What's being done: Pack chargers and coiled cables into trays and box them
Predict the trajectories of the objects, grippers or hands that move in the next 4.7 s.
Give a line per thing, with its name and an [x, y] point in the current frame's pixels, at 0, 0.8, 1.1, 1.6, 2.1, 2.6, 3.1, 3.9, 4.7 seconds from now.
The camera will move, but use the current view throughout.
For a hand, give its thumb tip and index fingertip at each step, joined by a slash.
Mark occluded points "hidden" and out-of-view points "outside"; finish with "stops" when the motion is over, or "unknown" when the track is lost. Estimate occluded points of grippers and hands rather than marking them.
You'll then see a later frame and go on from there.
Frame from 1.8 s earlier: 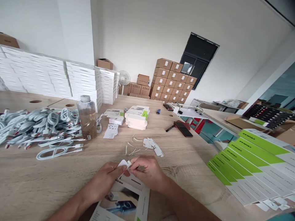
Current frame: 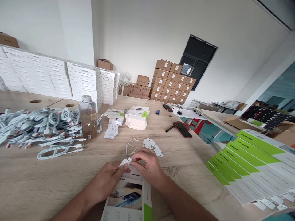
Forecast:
white and green charger box: [127, 198] [127, 194] [130, 197] [122, 190] [119, 192] [118, 192] [118, 191] [122, 188] [122, 190]
white plastic hang tab: [125, 164] [121, 159] [124, 160] [134, 155] [130, 163] [129, 164] [129, 165] [130, 165] hidden
left hand: [128, 163]/[128, 175] [122, 154]/[127, 168] [127, 158]/[130, 170] [125, 162]/[121, 149] [121, 162]/[123, 163] [124, 165]/[125, 164] [125, 169]/[126, 164] [128, 164]/[129, 159] [130, 163]/[132, 160]
right hand: [133, 162]/[132, 161] [141, 146]/[138, 144] [127, 161]/[125, 163] [138, 155]/[137, 157] [137, 163]/[139, 171] [135, 165]/[135, 172] [133, 169]/[134, 149] [135, 167]/[133, 159] [137, 162]/[134, 157]

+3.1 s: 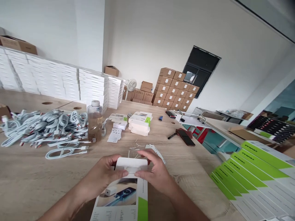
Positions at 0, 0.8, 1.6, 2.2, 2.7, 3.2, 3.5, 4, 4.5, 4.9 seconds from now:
white and green charger box: [121, 195] [124, 192] [125, 194] [123, 175] [128, 174] [130, 174] [130, 175] [129, 187] stops
left hand: [129, 173]/[129, 168] [131, 168]/[133, 163] [134, 167]/[135, 165] [119, 155]/[131, 159] [125, 162]/[134, 166] [126, 154]/[116, 138] [125, 154]/[120, 144] [130, 161]/[129, 155] [133, 165]/[134, 161] [132, 166]/[134, 163]
right hand: [136, 175]/[137, 154] [138, 172]/[136, 164] [140, 167]/[137, 162] [146, 158]/[147, 150] [148, 156]/[144, 151] [144, 158]/[136, 158] [145, 159]/[145, 143] [146, 156]/[142, 151] [144, 160]/[142, 160] [144, 163]/[140, 169]

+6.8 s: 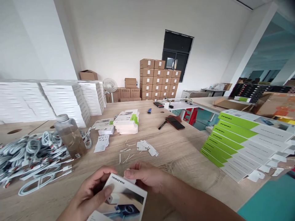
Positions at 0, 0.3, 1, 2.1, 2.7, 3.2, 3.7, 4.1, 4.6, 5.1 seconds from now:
white and green charger box: [120, 201] [118, 198] [118, 202] [104, 159] hidden hidden [100, 165] [112, 154] [115, 154] [125, 165]
white plastic hang tab: [130, 179] [127, 167] [121, 177] hidden hidden hidden hidden [88, 166] [94, 169] [117, 198]
white tray with charger and coiled cable: hidden hidden outside outside outside outside [76, 154] [144, 137] [135, 138] hidden
small white paper leaflet: [102, 142] [102, 142] [102, 142] [115, 145] hidden hidden hidden hidden hidden hidden
left hand: [112, 184]/[115, 171] [111, 176]/[111, 166] [113, 185]/[114, 179] [82, 160]/[89, 160] unknown
right hand: [124, 173]/[128, 178] [127, 162]/[127, 174] [131, 151]/[131, 153] [108, 143]/[104, 146] unknown

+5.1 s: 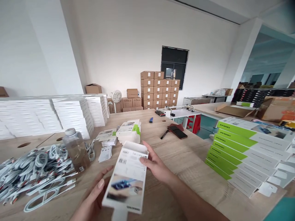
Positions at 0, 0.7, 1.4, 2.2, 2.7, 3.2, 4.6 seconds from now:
white and green charger box: [128, 178] [118, 200] [122, 205] [122, 207] [115, 210] [109, 209] [110, 176]
white plastic hang tab: [120, 214] hidden hidden hidden hidden hidden [131, 186]
left hand: [106, 177]/[113, 167] [110, 179]/[112, 175] [117, 185]/[121, 181] [116, 185]/[120, 177] [112, 180]/[114, 180] [106, 176]/[108, 175] [97, 172]/[92, 170]
right hand: [140, 159]/[142, 143] [134, 164]/[132, 171] [130, 176]/[132, 178] [128, 188]/[130, 189] [128, 183]/[127, 183] [130, 175]/[126, 176] [123, 195]/[129, 157]

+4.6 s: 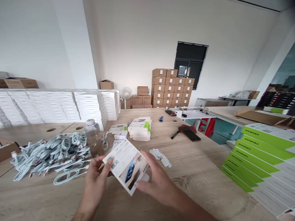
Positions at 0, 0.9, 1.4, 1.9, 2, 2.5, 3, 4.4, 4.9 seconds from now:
white and green charger box: [126, 166] [124, 168] [243, 109] outside [276, 131] stops
white and green charger box: [118, 129] [118, 129] [118, 129] [118, 129] [118, 129] [118, 129] [117, 131] [103, 200] [120, 207]
left hand: [114, 160]/[109, 158] [108, 165]/[111, 154] unknown
right hand: [137, 185]/[142, 152] [144, 183]/[134, 158] [263, 138]/[264, 99] [290, 139]/[284, 114] [247, 148]/[234, 125] [137, 132]/[138, 124] [119, 135]/[117, 129] [116, 218]/[114, 218] [128, 198]/[129, 179]

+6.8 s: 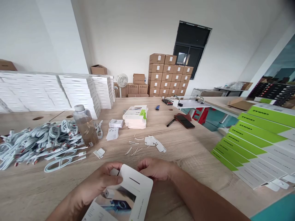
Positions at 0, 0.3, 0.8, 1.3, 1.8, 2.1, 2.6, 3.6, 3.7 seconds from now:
white and green charger box: [122, 198] [121, 200] [116, 203] [121, 203] [122, 193] [130, 199] stops
white plastic hang tab: [99, 153] [99, 153] [99, 153] [99, 153] [120, 146] [126, 168] [125, 170] stops
left hand: [123, 178]/[128, 170] [121, 182]/[129, 163] [118, 193]/[127, 187] [124, 187]/[129, 186] [119, 167]/[123, 184] [130, 174]/[128, 187] [129, 169]/[128, 183] [128, 172]/[126, 185] [128, 170]/[124, 184]
right hand: [136, 176]/[135, 177] [140, 153]/[135, 151] [92, 162]/[94, 158] [102, 156]/[107, 153] [120, 145]/[118, 144] [129, 167]/[127, 159] [132, 163]/[130, 167] [134, 166]/[131, 166] [134, 165]/[131, 165]

